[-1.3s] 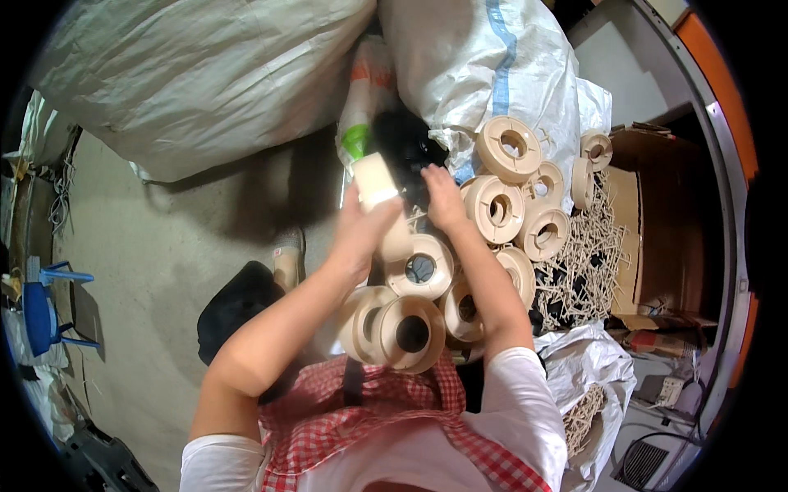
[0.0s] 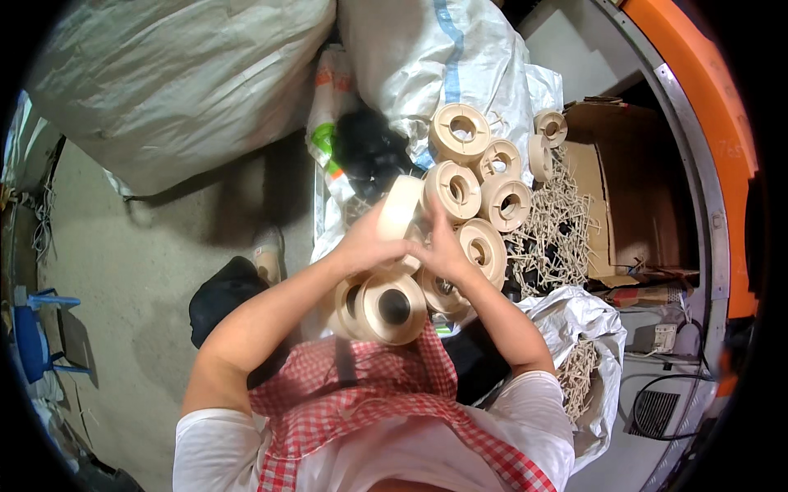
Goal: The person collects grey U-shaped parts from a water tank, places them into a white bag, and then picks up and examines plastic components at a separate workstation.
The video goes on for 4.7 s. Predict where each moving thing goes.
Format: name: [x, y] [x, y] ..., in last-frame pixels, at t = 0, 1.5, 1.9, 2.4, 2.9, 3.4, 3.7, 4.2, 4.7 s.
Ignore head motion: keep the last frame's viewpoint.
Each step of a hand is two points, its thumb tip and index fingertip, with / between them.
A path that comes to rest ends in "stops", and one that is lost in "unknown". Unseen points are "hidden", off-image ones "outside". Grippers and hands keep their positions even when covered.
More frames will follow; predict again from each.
beige plastic ring: [400, 216] [395, 298] stops
beige plastic ring: hidden [360, 177] [387, 224] [395, 210] [402, 214] [398, 212] [398, 210] [403, 213] [411, 251]
black plastic cap: hidden [401, 226] [404, 227] hidden hidden hidden [417, 215] [416, 233] [416, 251]
left hand: [414, 245]/[408, 202] [384, 190]/[373, 173] [398, 210]/[403, 203] [411, 232]/[408, 210] [409, 229]/[408, 213] [407, 227]/[406, 213] [408, 229]/[407, 212] [407, 234]/[407, 217] [403, 237]/[401, 221]
right hand: [415, 229]/[416, 216] [407, 242]/[415, 216] [398, 249]/[411, 228] [409, 237]/[435, 200] [404, 242]/[409, 208] [408, 225]/[421, 209] [406, 230]/[425, 206] [404, 230]/[416, 209] [435, 217]/[454, 189]

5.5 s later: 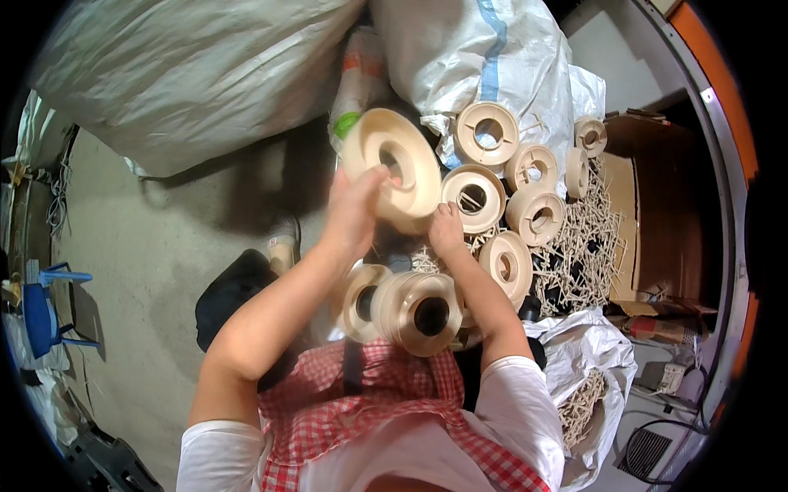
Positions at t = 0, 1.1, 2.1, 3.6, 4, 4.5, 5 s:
beige plastic ring: [392, 166] [432, 223] [430, 225] [450, 336] stops
beige plastic ring: [473, 198] [473, 198] [473, 198] [395, 183] [421, 209] [433, 208] [418, 224]
black plastic cap: hidden [450, 224] [445, 228] [456, 337] stops
black plastic cap: hidden hidden hidden [440, 231] [440, 207] [452, 217] hidden
left hand: [385, 168]/[378, 153] [443, 248]/[444, 204] [437, 249]/[435, 206] [413, 191]/[398, 171] [431, 217]/[430, 201] [444, 235]/[443, 213] [435, 222]/[433, 216]
right hand: [436, 223]/[434, 216] [447, 229]/[458, 216] [431, 243]/[461, 203] [446, 248]/[450, 235] [434, 239]/[443, 236] [441, 237]/[464, 198] [428, 255]/[438, 213]

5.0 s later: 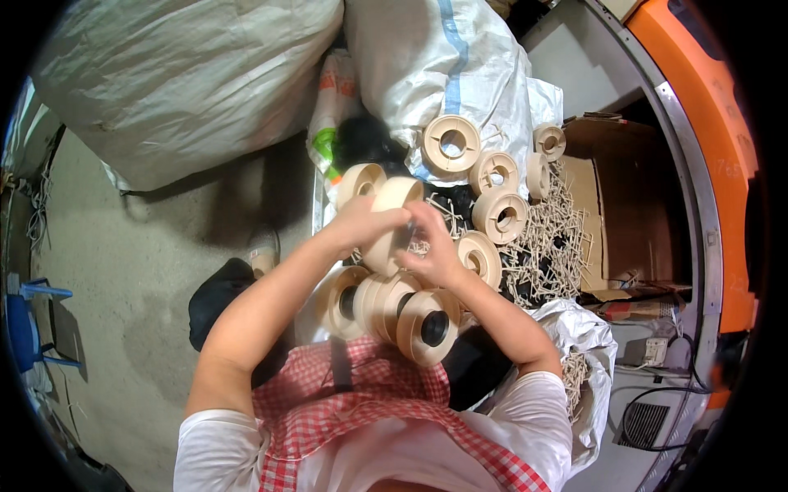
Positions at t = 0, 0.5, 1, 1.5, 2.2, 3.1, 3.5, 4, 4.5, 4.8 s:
beige plastic ring: [382, 305] [382, 305] [382, 305] [382, 305] [382, 305] [391, 307] [392, 291] [618, 251] hidden hidden
beige plastic ring: [401, 309] [401, 309] [401, 309] [401, 309] [401, 309] [405, 308] [406, 300] [610, 286] hidden hidden
beige plastic ring: [428, 327] [428, 327] [428, 327] [428, 327] [428, 327] [425, 322] [430, 315] [627, 336] hidden hidden
beige plastic ring: [392, 225] [390, 235] [395, 233] [402, 213] [398, 214] [440, 318] [444, 306] [600, 320] hidden hidden
beige plastic ring with black cap: [343, 303] [343, 303] [343, 303] [343, 303] [343, 303] [347, 308] [359, 272] [597, 155] hidden hidden
beige plastic ring with black cap: [366, 304] [366, 304] [366, 304] [366, 304] [366, 304] [371, 305] [377, 282] [617, 209] hidden hidden
black plastic cap: [435, 327] [435, 327] [435, 327] [435, 327] [435, 327] [453, 321] [526, 302] hidden hidden hidden
left hand: [408, 217]/[405, 214] [408, 222]/[407, 220] [405, 221]/[405, 220] [412, 228]/[407, 211] [408, 225]/[404, 212] [333, 299]/[320, 286] [355, 298]/[353, 271] [539, 276]/[584, 165] unknown
right hand: [403, 250]/[410, 211] [404, 247]/[406, 214] [409, 253]/[402, 232] [410, 235]/[415, 201] [424, 224]/[437, 201] [444, 326]/[457, 298] [455, 312]/[462, 288] [574, 303]/[573, 259] unknown

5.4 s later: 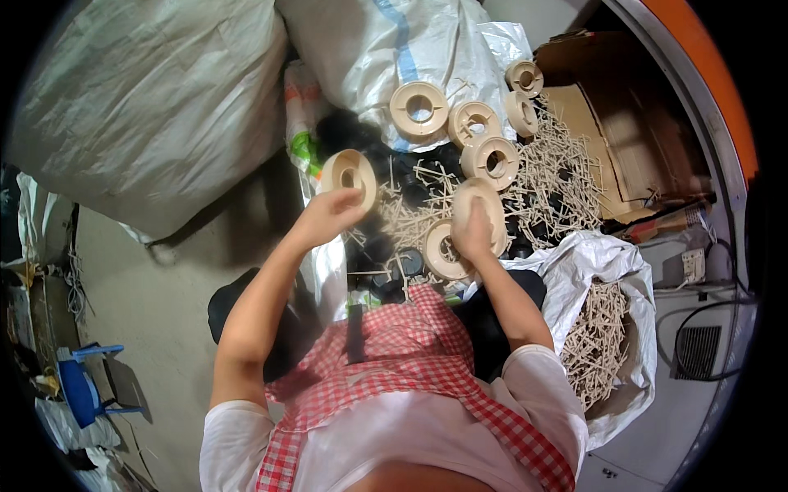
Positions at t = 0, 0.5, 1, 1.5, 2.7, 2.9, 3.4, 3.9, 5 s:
beige plastic ring: [478, 215] [349, 173] [362, 186] [381, 231] [354, 213] stops
beige plastic ring: [478, 234] [478, 234] [478, 234] [478, 234] [472, 201] [376, 195] [368, 190] [370, 193] [390, 211]
black plastic cap: hidden hidden [419, 233] [399, 231] hidden hidden hidden hidden hidden
left hand: [360, 210]/[358, 194] [360, 179]/[348, 160] [383, 202]/[366, 177] [390, 217]/[398, 203] [385, 205]/[361, 176] [381, 195]/[378, 181] [387, 200]/[377, 182] [384, 208]/[382, 191] [398, 229]/[398, 207]
right hand: [457, 219]/[469, 197] [405, 251]/[399, 233] [428, 252]/[427, 208] [404, 245]/[390, 216] [443, 221]/[456, 205] [387, 249]/[400, 225] [400, 275]/[399, 264] [417, 251]/[416, 236] [408, 230]/[402, 215]

